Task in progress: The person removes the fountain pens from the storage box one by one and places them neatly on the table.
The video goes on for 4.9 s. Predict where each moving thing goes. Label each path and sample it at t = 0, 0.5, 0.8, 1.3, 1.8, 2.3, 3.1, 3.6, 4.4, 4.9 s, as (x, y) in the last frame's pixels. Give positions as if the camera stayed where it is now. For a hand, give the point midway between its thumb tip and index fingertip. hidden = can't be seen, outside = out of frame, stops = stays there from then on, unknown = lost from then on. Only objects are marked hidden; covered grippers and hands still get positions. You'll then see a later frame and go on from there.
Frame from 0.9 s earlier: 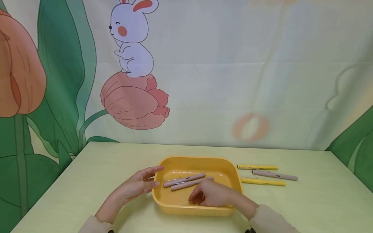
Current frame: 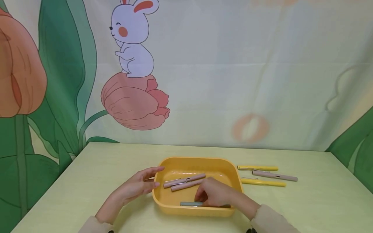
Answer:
gray-blue fountain pen: (204, 205) (204, 201) (205, 195) (211, 188) (220, 185) (231, 182) (254, 178) (269, 179) (283, 188) (284, 191)
right hand: (197, 198) (202, 195) (203, 190) (207, 184) (215, 181) (226, 177) (248, 174) (262, 174) (275, 182) (277, 184)

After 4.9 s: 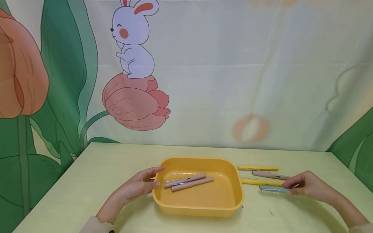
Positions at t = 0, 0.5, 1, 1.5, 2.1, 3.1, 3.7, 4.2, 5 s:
right hand: (277, 184) (276, 186) (276, 187) (275, 188) (280, 188) (255, 173) (226, 170) (208, 172) (198, 179)

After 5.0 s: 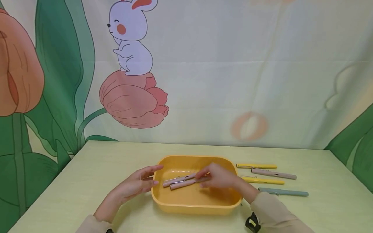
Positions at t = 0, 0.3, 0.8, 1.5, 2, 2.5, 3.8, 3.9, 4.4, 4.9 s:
pink fountain pen: (192, 182) (191, 182) (192, 184) (195, 184) (203, 178) (219, 177) (262, 178) (265, 178) (275, 187) (274, 193)
right hand: (197, 177) (196, 178) (196, 180) (199, 178) (208, 174) (221, 173) (260, 175) (264, 176) (274, 184) (272, 190)

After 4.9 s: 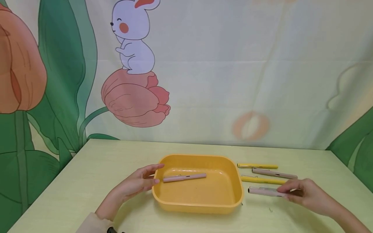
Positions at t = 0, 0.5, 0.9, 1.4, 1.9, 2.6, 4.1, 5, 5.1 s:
pink fountain pen: (275, 193) (271, 198) (269, 200) (270, 201) (269, 203) (269, 203) (276, 202) stops
right hand: (273, 190) (270, 193) (269, 194) (268, 194) (267, 196) (267, 198) (269, 190) (232, 173) (227, 172)

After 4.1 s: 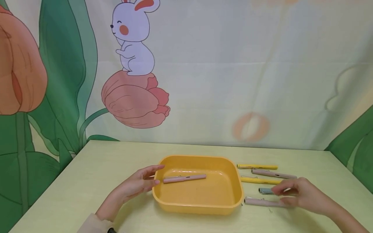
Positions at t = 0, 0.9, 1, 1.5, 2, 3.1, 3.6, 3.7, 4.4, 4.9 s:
pink fountain pen: (185, 179) (185, 179) (185, 179) (185, 179) (185, 179) (186, 180) (188, 183) (188, 184) (190, 181) (203, 180)
right hand: (268, 190) (231, 174) (226, 172) (207, 169) (197, 170) (192, 178) (195, 181) (195, 181) (198, 177) (210, 176)

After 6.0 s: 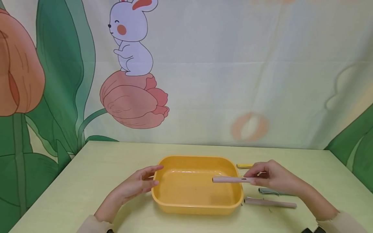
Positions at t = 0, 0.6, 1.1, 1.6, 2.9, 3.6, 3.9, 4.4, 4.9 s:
pink fountain pen: (238, 180) (264, 188) (280, 197) (287, 207) (292, 219) (293, 219) (293, 219) (293, 219) hidden
right hand: (242, 177) (267, 183) (283, 192) (288, 202) (294, 211) stops

